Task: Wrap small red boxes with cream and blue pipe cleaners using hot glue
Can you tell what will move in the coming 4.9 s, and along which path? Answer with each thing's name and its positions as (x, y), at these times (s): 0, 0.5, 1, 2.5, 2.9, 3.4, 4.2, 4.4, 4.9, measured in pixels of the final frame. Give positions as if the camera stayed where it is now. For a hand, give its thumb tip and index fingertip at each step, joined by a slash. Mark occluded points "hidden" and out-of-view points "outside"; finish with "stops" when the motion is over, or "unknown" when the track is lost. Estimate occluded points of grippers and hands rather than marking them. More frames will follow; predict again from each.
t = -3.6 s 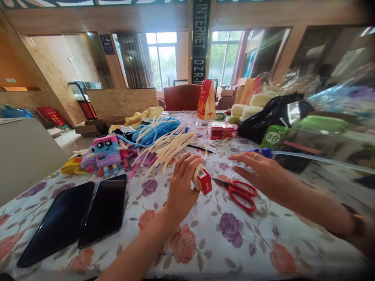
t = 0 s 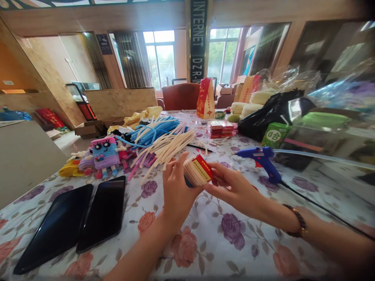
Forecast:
small red box wrapped in cream and blue pipe cleaners: (197, 172) (202, 179) (205, 176) (204, 169) (206, 168) (208, 169) (198, 172) stops
left hand: (205, 179)/(189, 153) (203, 175)/(197, 160) (210, 182)/(204, 165) (202, 182)/(201, 170) (212, 202)/(225, 210) (213, 207)/(226, 215) (196, 164)/(176, 155) (193, 162)/(176, 156) (199, 167)/(178, 160)
right hand: (204, 185)/(199, 169) (212, 180)/(204, 171) (215, 173)/(208, 165) (219, 174)/(210, 162) (227, 177)/(224, 167) (247, 172)/(229, 171) (220, 166)/(210, 165) (219, 170)/(209, 167) (216, 173)/(213, 170)

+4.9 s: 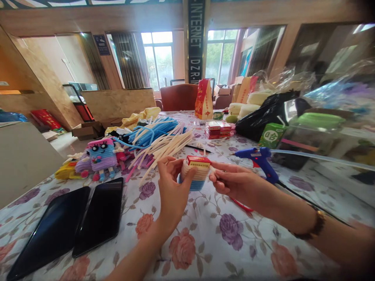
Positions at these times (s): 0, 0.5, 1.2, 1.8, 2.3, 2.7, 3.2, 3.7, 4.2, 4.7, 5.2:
small red box wrapped in cream and blue pipe cleaners: (196, 173) (194, 171) (192, 171) (194, 180) (194, 178) (199, 179) (200, 179) (200, 179) (200, 180) (198, 178) (201, 170)
left hand: (197, 168)/(175, 161) (199, 174)/(179, 165) (198, 170)/(175, 162) (191, 164)/(176, 164) (190, 165)/(174, 162) (198, 170)/(178, 161) (202, 173)/(181, 163) (204, 175)/(184, 166) (202, 172)/(183, 165) (200, 170)/(182, 164) (197, 198)/(204, 209)
right hand: (214, 174)/(211, 171) (211, 174)/(205, 166) (210, 174)/(203, 171) (210, 177)/(206, 186) (212, 171)/(206, 174) (213, 168)/(211, 175) (212, 169)/(215, 174) (211, 170)/(216, 173) (211, 170)/(213, 172) (209, 169)/(212, 170) (228, 185)/(231, 191)

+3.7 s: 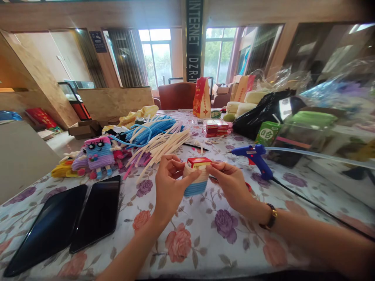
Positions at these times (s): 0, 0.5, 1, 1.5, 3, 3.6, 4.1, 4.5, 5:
small red box wrapped in cream and blue pipe cleaners: (196, 176) (196, 177) (194, 175) (197, 167) (200, 170) (198, 171) (195, 164) (192, 174) (192, 177)
left hand: (200, 172)/(180, 163) (197, 169)/(179, 162) (196, 167)/(178, 161) (192, 194)/(199, 204) (188, 161)/(184, 154) (185, 160)/(183, 157) (179, 152)/(187, 157) (192, 165)/(186, 155) (195, 169)/(186, 157)
right hand: (206, 167)/(211, 170) (206, 167)/(208, 169) (205, 166)/(208, 168) (222, 181)/(226, 187) (211, 195)/(211, 206) (214, 192)/(213, 204) (205, 170)/(217, 158) (204, 168)/(211, 165) (202, 171)/(208, 166)

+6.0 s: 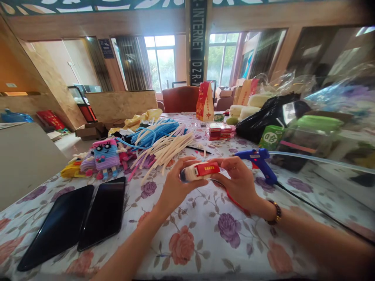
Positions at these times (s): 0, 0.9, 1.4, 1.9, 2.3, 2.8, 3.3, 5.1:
small red box wrapped in cream and blue pipe cleaners: (198, 172) (193, 169) (192, 170) (195, 174) (195, 178) (199, 185) stops
blue hot glue gun: (257, 158) (257, 158) (257, 158) (256, 157) (263, 151) (255, 168) (240, 171) (234, 174)
left hand: (209, 183)/(198, 161) (194, 175)/(189, 161) (193, 174)/(188, 162) (193, 179)/(193, 167) (194, 184)/(192, 170) (196, 188)/(196, 176) (198, 187)/(199, 176) (200, 187)/(200, 177)
right hand: (212, 175)/(221, 167) (208, 189)/(213, 165) unknown

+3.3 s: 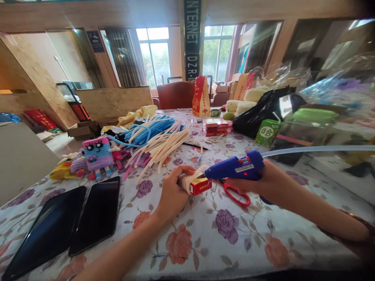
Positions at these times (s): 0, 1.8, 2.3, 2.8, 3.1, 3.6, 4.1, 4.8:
right hand: (226, 182)/(232, 183) (223, 182)/(237, 187) (225, 182)/(235, 186) (225, 181)/(231, 183) (228, 180)/(230, 180) (230, 180)/(233, 180) (230, 178)/(236, 179) (230, 178)/(241, 181)

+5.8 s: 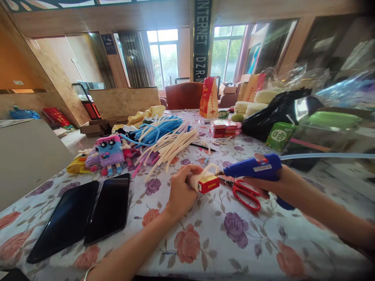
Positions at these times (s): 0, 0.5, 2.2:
blue hot glue gun: (255, 169) (254, 170) (267, 156)
left hand: (201, 185)/(203, 173) (200, 184)/(203, 173) (192, 184)/(208, 170)
right hand: (242, 181)/(253, 187) (239, 181)/(251, 191) (270, 168)/(290, 176)

